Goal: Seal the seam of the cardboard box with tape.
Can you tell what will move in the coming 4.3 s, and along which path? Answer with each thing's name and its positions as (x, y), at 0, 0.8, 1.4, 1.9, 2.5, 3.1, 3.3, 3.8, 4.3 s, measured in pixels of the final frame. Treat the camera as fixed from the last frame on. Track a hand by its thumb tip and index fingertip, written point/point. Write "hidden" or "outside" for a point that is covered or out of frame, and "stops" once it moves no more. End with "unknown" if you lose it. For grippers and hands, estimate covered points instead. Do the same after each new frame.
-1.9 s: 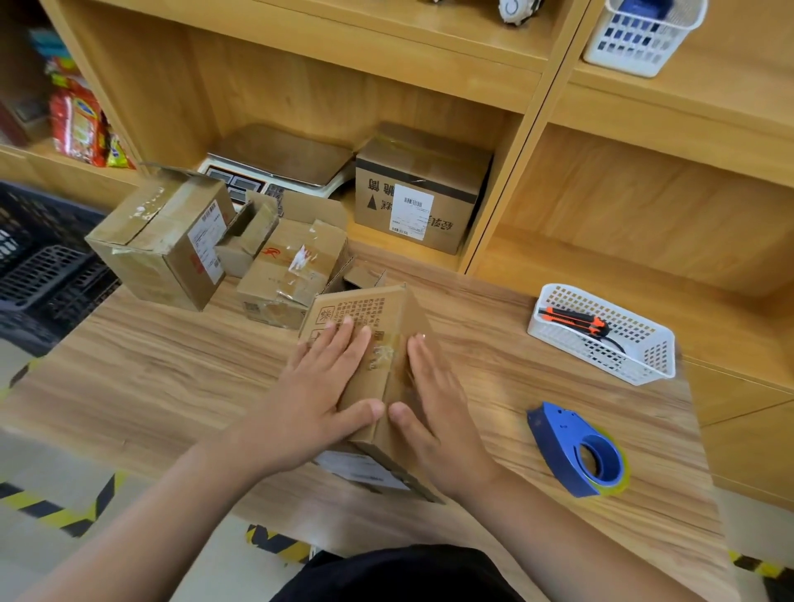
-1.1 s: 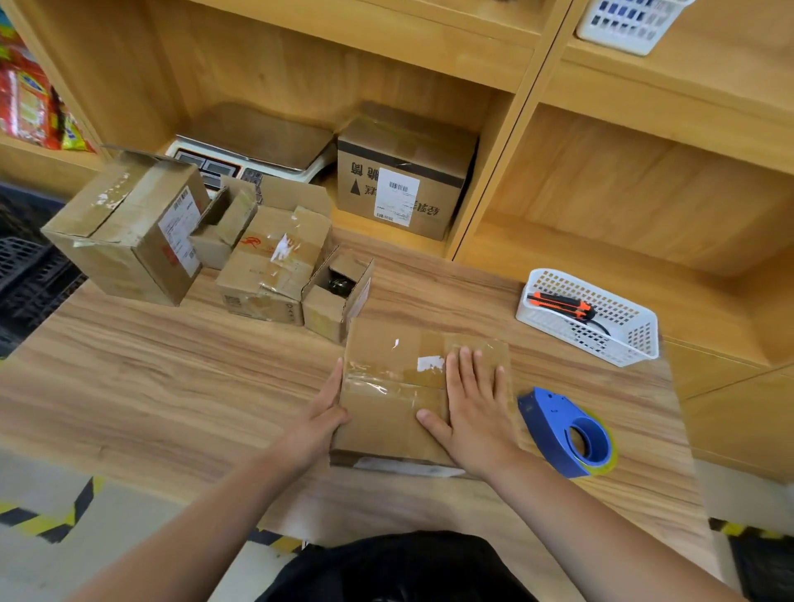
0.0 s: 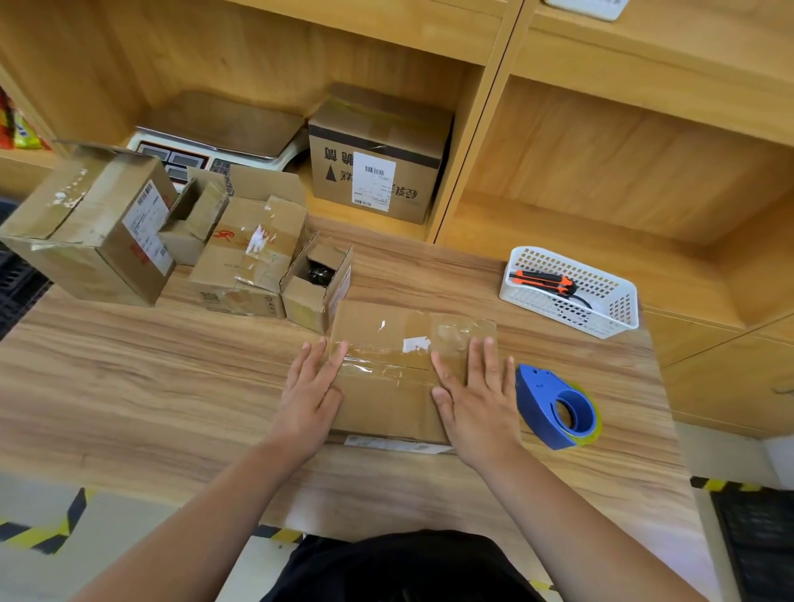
left hand: (332, 382)/(344, 339) (386, 365)/(329, 319) (347, 352)/(329, 318) (340, 347)/(332, 315) (346, 337)/(346, 342) (339, 336)/(343, 340) (341, 335)/(343, 341) (340, 336)/(345, 348) (340, 335)/(342, 342)
right hand: (440, 379)/(442, 356) (391, 392)/(405, 368) (357, 405)/(359, 350) (414, 395)/(412, 372) (373, 377)/(367, 347) (451, 377)/(450, 355) (482, 382)/(483, 364) (461, 366)/(494, 371) (478, 350)/(488, 369)

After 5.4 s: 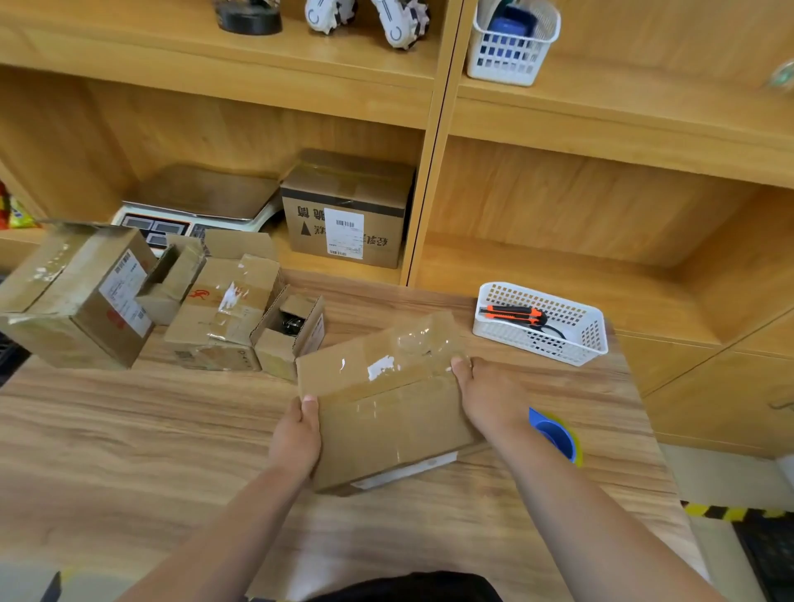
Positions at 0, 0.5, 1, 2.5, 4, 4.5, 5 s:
taped cardboard box with white shipping labels: (391, 403) (399, 378) (387, 380) (391, 382) (381, 362) (399, 376) (396, 383)
left hand: (307, 393)/(317, 406) (349, 334)/(318, 301) (371, 365)/(354, 322) (360, 366)/(363, 346) (371, 400)/(374, 397) (344, 408)/(340, 370) (338, 397)/(344, 368)
right hand: (459, 355)/(465, 370) (389, 340)/(412, 298) (372, 382)/(430, 295) (389, 297)/(412, 322) (412, 300)/(426, 313) (360, 454)/(370, 444) (409, 380)/(389, 364)

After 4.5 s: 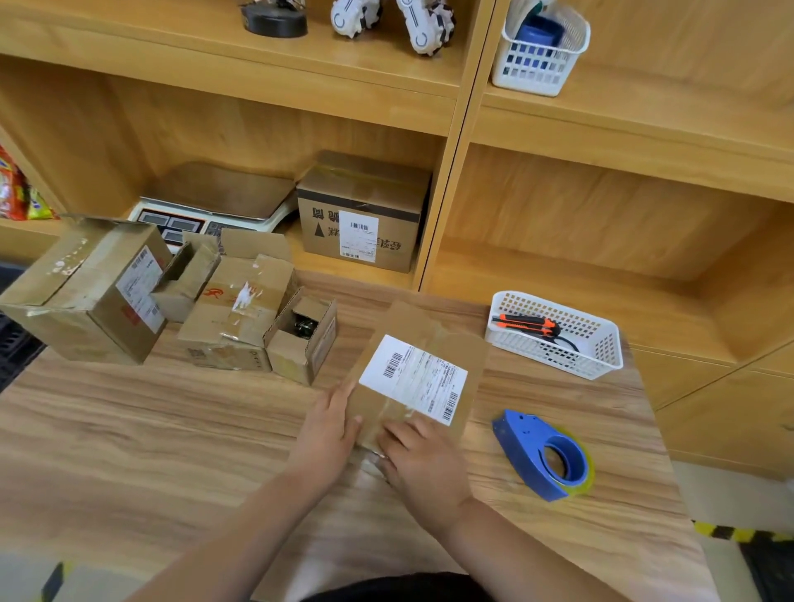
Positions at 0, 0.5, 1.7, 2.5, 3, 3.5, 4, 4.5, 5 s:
taped cardboard box with white shipping labels: (413, 385) (410, 391) (392, 409) (386, 415) (388, 415) (389, 419) (393, 415) (389, 416) (397, 414)
left hand: (356, 415)/(353, 376) (351, 404)/(357, 374) (384, 444)/(376, 409) (391, 439)/(374, 405) (372, 443)/(351, 408) (343, 437)/(329, 403) (354, 436)/(335, 411) (343, 442)/(308, 419) (326, 432)/(290, 399)
right hand: (372, 463)/(382, 453) (424, 390)/(402, 372) (384, 426)/(382, 380) (432, 412)/(441, 367) (438, 417)/(442, 373) (430, 412)/(440, 366) (380, 420)/(363, 385) (441, 399)/(436, 364) (356, 446)/(345, 415)

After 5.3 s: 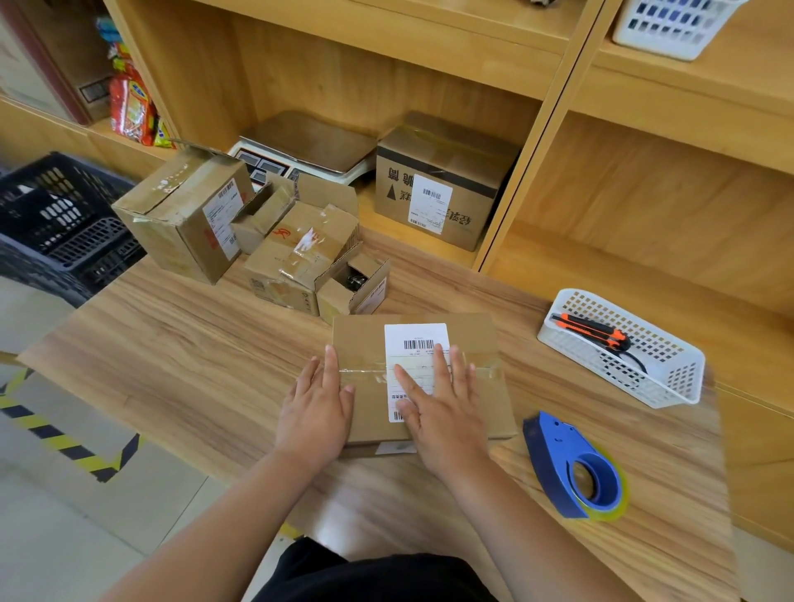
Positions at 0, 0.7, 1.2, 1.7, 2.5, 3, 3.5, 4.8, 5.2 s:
taped cardboard box with white shipping labels: (419, 382) (416, 387) (416, 385) (415, 384) (419, 382) (444, 354) (418, 381) (412, 376) (411, 382)
left hand: (346, 379)/(322, 339) (348, 380)/(322, 343) (388, 368)/(348, 374) (343, 354)/(333, 372) (323, 365)/(333, 387) (391, 367)/(348, 372) (426, 346)/(407, 243) (437, 286)/(432, 295) (440, 296)/(429, 297)
right hand: (403, 389)/(401, 372) (495, 385)/(499, 359) (483, 361)/(493, 381) (505, 360)/(494, 386) (478, 347)/(482, 360) (463, 309)/(482, 260) (438, 347)/(474, 296) (436, 349)/(442, 303) (440, 344)/(447, 309)

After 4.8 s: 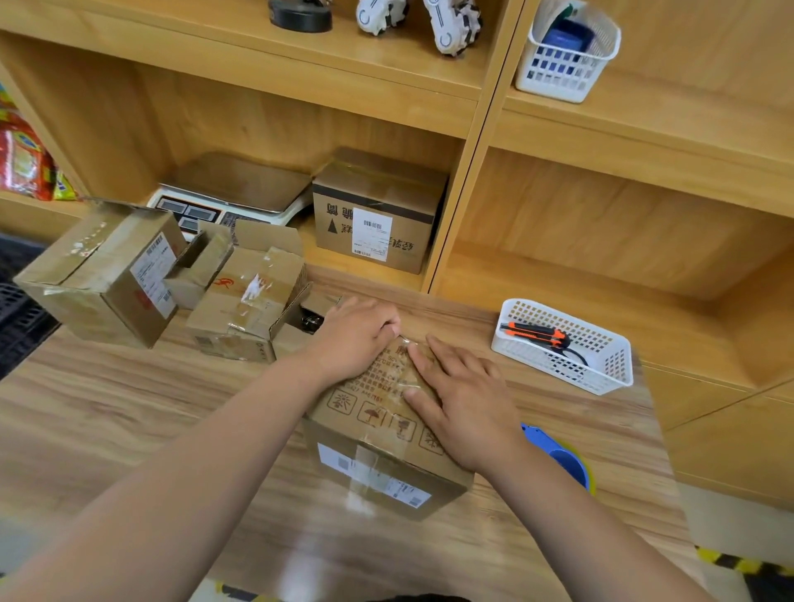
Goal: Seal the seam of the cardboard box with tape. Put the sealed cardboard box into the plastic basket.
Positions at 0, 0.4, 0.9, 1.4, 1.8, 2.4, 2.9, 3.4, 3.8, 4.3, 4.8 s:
taped cardboard box with white shipping labels: (391, 416) (389, 419) (387, 416) (323, 446) (258, 494) (172, 516) (20, 496) (39, 458) outside outside outside
left hand: (400, 323)/(396, 331) (405, 332)/(394, 334) (330, 373)/(310, 341) (247, 474)/(251, 470) (135, 508)/(143, 465) outside/(43, 588) outside outside outside outside outside
right hand: (413, 389)/(408, 339) (415, 382)/(414, 343) (449, 374)/(463, 357) (390, 421)/(401, 403) (328, 450)/(326, 440) (174, 529)/(182, 504) (2, 545)/outside (108, 472)/(154, 451) (22, 461)/(72, 436) outside outside

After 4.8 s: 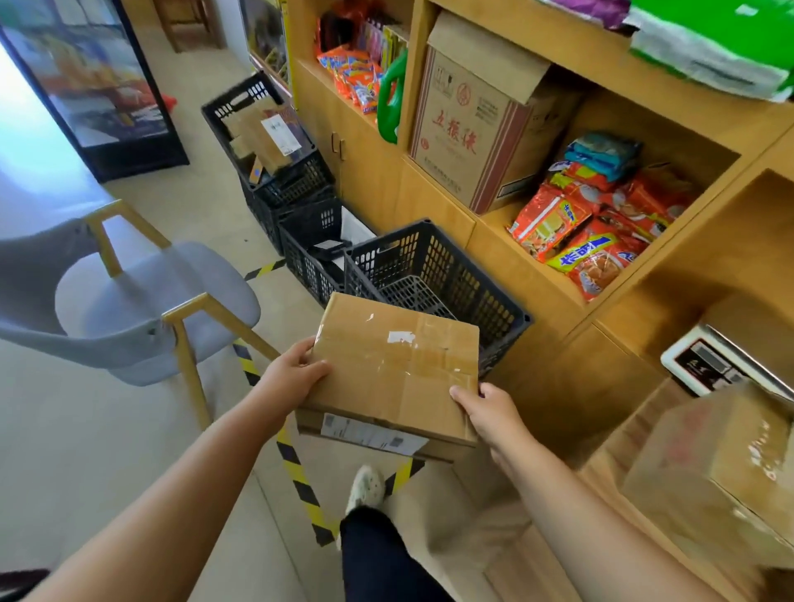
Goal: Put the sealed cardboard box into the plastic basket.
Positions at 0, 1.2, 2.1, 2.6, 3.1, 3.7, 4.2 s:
taped cardboard box with white shipping labels: (391, 376) (417, 272) (420, 307) (420, 295) stops
left hand: (327, 357)/(324, 335) (387, 213)/(396, 215) (404, 269)/(400, 259) (404, 260)/(405, 254) (417, 233)/(419, 240) (444, 273)/(449, 282) (523, 462)/(537, 472)
right hand: (452, 383)/(453, 389) (434, 261)/(450, 276) (430, 299)/(442, 310) (427, 290)/(437, 296) (442, 250)/(441, 255) (460, 290)/(459, 288) (544, 529)/(541, 513)

